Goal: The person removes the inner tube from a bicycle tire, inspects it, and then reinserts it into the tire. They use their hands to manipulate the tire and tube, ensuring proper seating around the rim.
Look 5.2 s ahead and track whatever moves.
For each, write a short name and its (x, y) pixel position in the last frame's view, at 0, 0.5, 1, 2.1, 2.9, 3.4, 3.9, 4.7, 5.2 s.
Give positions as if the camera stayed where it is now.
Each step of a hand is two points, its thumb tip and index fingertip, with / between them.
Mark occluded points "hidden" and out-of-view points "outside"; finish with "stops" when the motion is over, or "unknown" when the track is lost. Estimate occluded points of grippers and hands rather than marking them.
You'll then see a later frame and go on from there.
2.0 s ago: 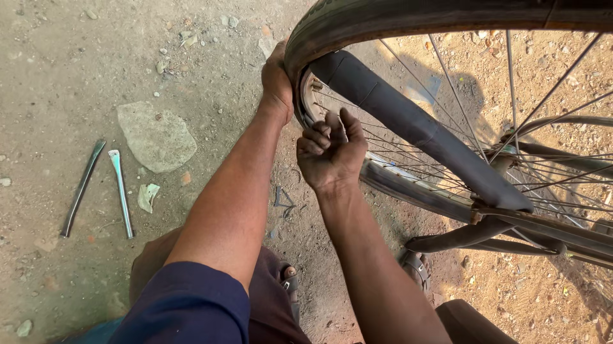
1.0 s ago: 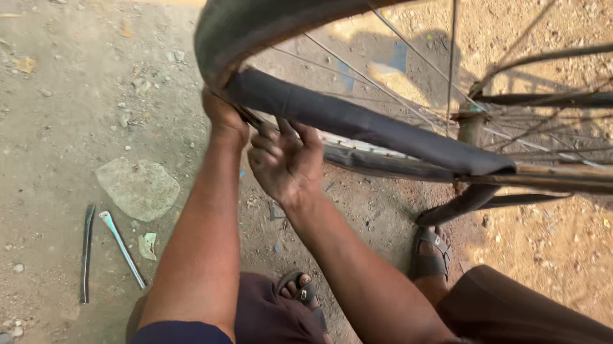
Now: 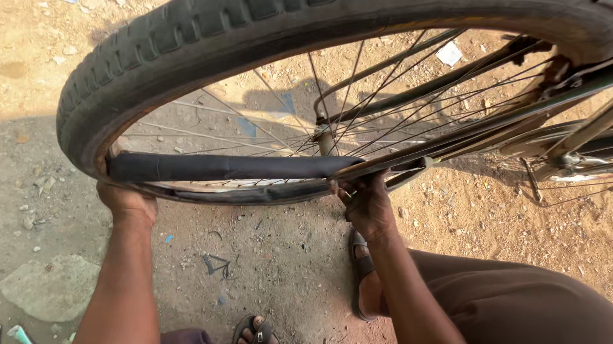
spoked bicycle wheel with black tire: (326, 141) (345, 150) (323, 132) (355, 138) (356, 118) (339, 124) (335, 131) (318, 142) (331, 144)
dark gray inner tube: (249, 167) (276, 105) (388, 95) (303, 177) (301, 164) (243, 173) (244, 198) (234, 197) (251, 202)
left hand: (102, 154)/(121, 145) (5, 84)/(14, 37) (19, 110)/(20, 82) (244, 186)/(248, 193) (213, 180)/(203, 179) (205, 176)/(205, 175) (190, 181)/(191, 174) (139, 185)/(142, 173) (187, 200)/(182, 190)
right hand: (387, 168)/(363, 172) (408, 169)/(384, 167) (390, 159)/(364, 159) (279, 190)/(270, 200) (279, 176)/(284, 186) (168, 160)/(161, 156) (199, 218)/(172, 184) (144, 204)/(114, 157) (220, 225)/(200, 196)

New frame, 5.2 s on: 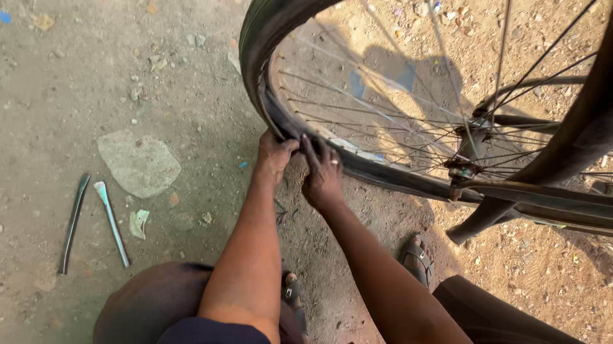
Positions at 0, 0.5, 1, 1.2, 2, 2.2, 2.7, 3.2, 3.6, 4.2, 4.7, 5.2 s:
spoked bicycle wheel with black tire: (471, 145) (466, 144) (460, 143) (455, 150) (469, 196) (495, 211) (444, 174) (447, 177) (445, 166) (444, 167) (437, 170) (429, 164)
dark gray inner tube: (359, 167) (370, 173) (371, 169) (386, 179) (482, 135) (538, 259) (423, 198) (404, 195) (389, 193) (353, 182) (338, 193) (295, 141)
left hand: (301, 136)/(299, 124) (284, 115)/(260, 90) (210, 52)/(213, 36) (211, 45)/(240, 35) (178, 116)/(200, 75) (174, 116)/(209, 62) (132, 68)/(180, 9) (140, 107)/(181, 91) (271, 170)/(246, 156) (286, 167)/(279, 146) (285, 157)/(267, 132) (263, 158)/(254, 144)
right hand: (317, 174)/(312, 138) (309, 160)/(302, 128) (297, 159)/(297, 128) (362, 196)/(369, 184) (514, 227)/(495, 219) (522, 231)/(511, 227) (494, 208)/(487, 204) (491, 212)/(488, 206) (485, 225)/(454, 215) (318, 194)/(322, 164) (284, 167)/(289, 154) (315, 149)/(322, 141)

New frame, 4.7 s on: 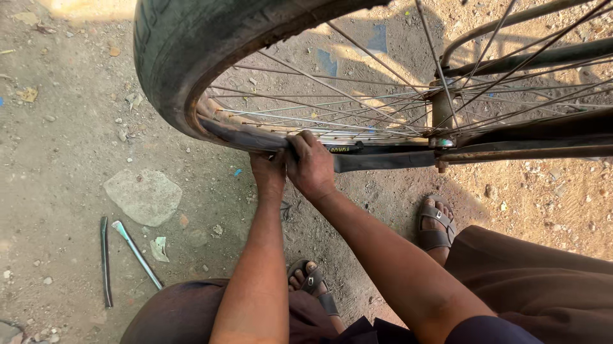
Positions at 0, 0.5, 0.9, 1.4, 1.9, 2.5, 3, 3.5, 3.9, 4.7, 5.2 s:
spoked bicycle wheel with black tire: (442, 110) (433, 107) (432, 107) (438, 109) (439, 107) (437, 108) (439, 106) (450, 116) (441, 130) (431, 122) (421, 125)
dark gray inner tube: (345, 161) (289, 121) (293, 124) (313, 148) (309, 147) (323, 153) (335, 152) (383, 169) (348, 211) stops
left hand: (285, 140)/(262, 121) (266, 147)/(253, 135) (256, 139)/(244, 141) (265, 146)/(250, 130) (266, 143)/(257, 131) (235, 128)/(254, 121) (251, 131)/(259, 123) (173, 84)/(205, 74) (128, 26)/(199, 32) outside/(205, 13) (147, 85)/(184, 74)
right hand: (285, 150)/(287, 135) (311, 123)/(316, 113) (310, 129)/(314, 119) (315, 155)/(315, 140) (285, 172)/(246, 139) (246, 167)/(222, 128) (266, 161)/(229, 128) (264, 149)/(231, 115) unknown

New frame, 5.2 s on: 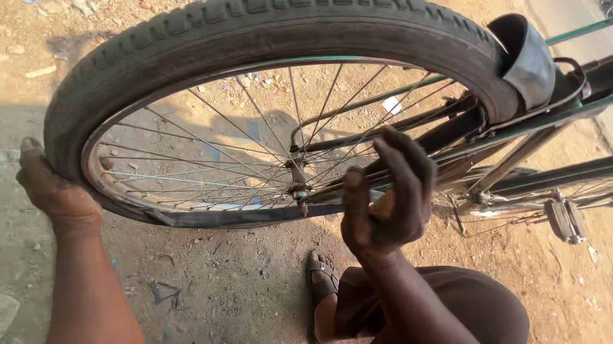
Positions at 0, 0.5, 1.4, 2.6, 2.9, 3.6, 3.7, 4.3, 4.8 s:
spoked bicycle wheel with black tire: (298, 174) (298, 178) (296, 179) (287, 181) (289, 176) (286, 172) (283, 172) (282, 158) (281, 165)
dark gray inner tube: (239, 218) (239, 218) (265, 227) (270, 262) (282, 228) (174, 193) (180, 190) (197, 197) (208, 215)
left hand: (31, 151)/(77, 143) (25, 180)/(52, 157) (18, 176)/(48, 150) (56, 133)/(68, 135) outside/(4, 147) (118, 183)/(48, 147) (89, 167)/(25, 148) (111, 129)/(64, 116) (94, 143)/(45, 135)
right hand: (356, 161)/(382, 136) (423, 152)/(501, 142) (441, 124)/(472, 99) (367, 188)/(360, 191) (445, 206)/(435, 209) (194, 201)/(198, 202) (215, 199)/(222, 201) (128, 204)/(146, 179) (131, 191)/(130, 191)

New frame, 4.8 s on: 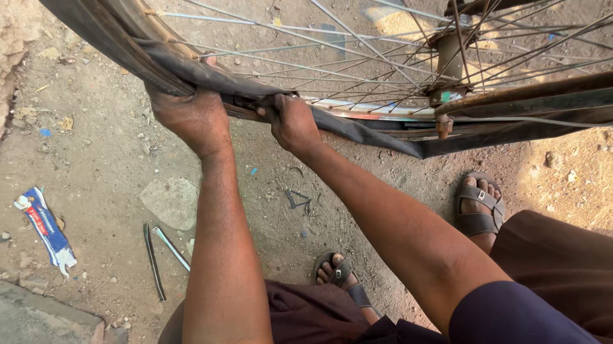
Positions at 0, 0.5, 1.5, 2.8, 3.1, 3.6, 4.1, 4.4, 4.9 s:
dark gray inner tube: (335, 126) (335, 126) (335, 126) (335, 126) (335, 126) (335, 126) (335, 126) (335, 126) (290, 79)
short black tire piece with yellow lettering: (249, 102) (251, 116) (290, 176) (285, 193) (291, 181) (298, 177) (290, 150) (274, 207) (272, 98)
left hand: (208, 61)/(167, 60) (214, 71)/(163, 63) (233, 98)/(191, 74) (249, 140)/(251, 145) (266, 168)/(264, 165) (266, 198)/(268, 180) (251, 141)/(257, 141) (220, 137)/(190, 119) (233, 122)/(195, 103)
right hand: (261, 106)/(262, 105) (259, 141)/(268, 122) (307, 160)/(295, 161) (288, 196)/(282, 178) (298, 184)/(288, 165) (307, 178)/(296, 158) (274, 177)/(278, 159) (274, 224)/(278, 210) (278, 110)/(268, 94)

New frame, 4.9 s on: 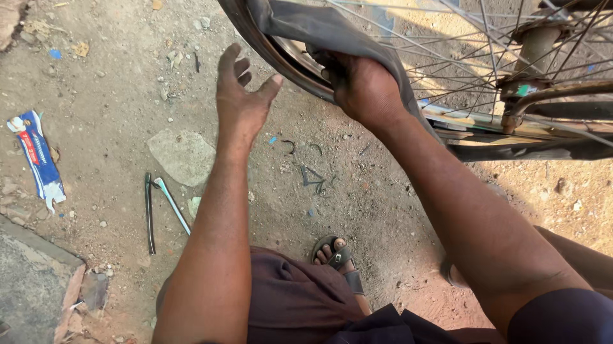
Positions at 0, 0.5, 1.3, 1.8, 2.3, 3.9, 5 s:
spoked bicycle wheel with black tire: (534, 57) (528, 40) (528, 61) (523, 72) (521, 72) (498, 82) (506, 66)
dark gray inner tube: (354, 40) (361, 11) (357, 50) (359, 56) (355, 55) (359, 96) (343, 95)
short black tire piece with yellow lettering: (324, 59) (308, 64) (308, 80) (312, 85) (300, 74) (278, 79) (280, 84)
left hand: (275, 78)/(239, 48) (288, 60)/(277, 41) (286, 77)/(261, 53) (283, 70)/(261, 45) (268, 39)/(256, 38) (249, 30)/(244, 38) (254, 44)/(243, 32)
right hand: (327, 74)/(320, 54) (330, 53)/(330, 40) (325, 74)/(326, 61) (321, 71)/(320, 55) (322, 80)/(319, 57) (297, 87)/(292, 69) (293, 99)/(293, 82)

